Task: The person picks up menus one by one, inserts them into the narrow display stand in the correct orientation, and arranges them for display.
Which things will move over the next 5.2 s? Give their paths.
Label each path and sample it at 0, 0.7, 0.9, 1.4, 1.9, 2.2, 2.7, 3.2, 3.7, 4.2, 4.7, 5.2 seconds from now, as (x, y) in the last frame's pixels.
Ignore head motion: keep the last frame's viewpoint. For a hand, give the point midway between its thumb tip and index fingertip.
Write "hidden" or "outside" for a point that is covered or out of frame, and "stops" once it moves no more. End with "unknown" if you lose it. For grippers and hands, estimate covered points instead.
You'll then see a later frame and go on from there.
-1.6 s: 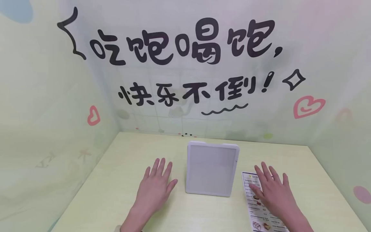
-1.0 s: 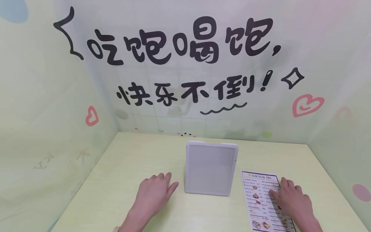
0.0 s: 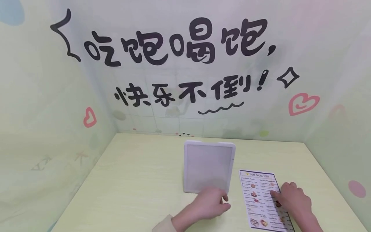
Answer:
dim sum paper menu: (265, 200) (265, 200) (266, 201) (264, 200) (263, 197) (265, 194) (269, 185) (270, 176) (269, 171) (267, 163) (259, 157) (246, 152)
left hand: (223, 204) (244, 210) (246, 211) (246, 214) (245, 211) (246, 209) (248, 195) (252, 188) (249, 186) (241, 176) (225, 168) (212, 152)
right hand: (272, 195) (272, 195) (271, 195) (271, 192) (267, 183) (266, 183) (272, 176) (273, 168) (275, 164) (277, 163) (263, 163) (247, 160)

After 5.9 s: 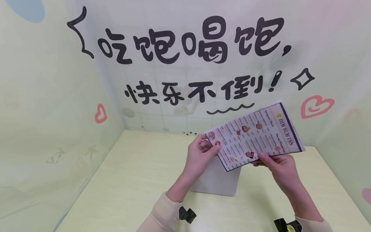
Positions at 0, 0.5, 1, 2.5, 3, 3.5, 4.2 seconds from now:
dim sum paper menu: (253, 137) (250, 127) (249, 120) (244, 110) (241, 111) (234, 118) (234, 122)
left hand: (212, 142) (213, 144) (210, 133) (208, 127) (208, 129) (201, 123) (205, 132)
right hand: (252, 148) (248, 141) (241, 138) (239, 131) (239, 132) (236, 133) (240, 132)

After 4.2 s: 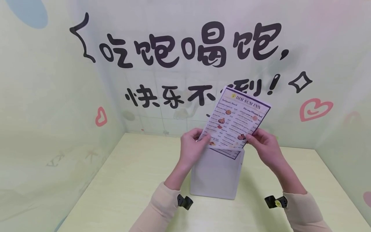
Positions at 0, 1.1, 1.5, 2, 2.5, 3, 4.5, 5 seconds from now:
dim sum paper menu: (234, 124) (225, 131) (224, 134) (222, 137) (222, 139) (221, 144) (219, 155) (218, 160)
left hand: (204, 134) (200, 132) (198, 130) (197, 135) (198, 136) (197, 132) (196, 138) (196, 134)
right hand: (239, 134) (235, 137) (235, 140) (236, 137) (238, 130) (236, 137) (236, 134) (236, 141)

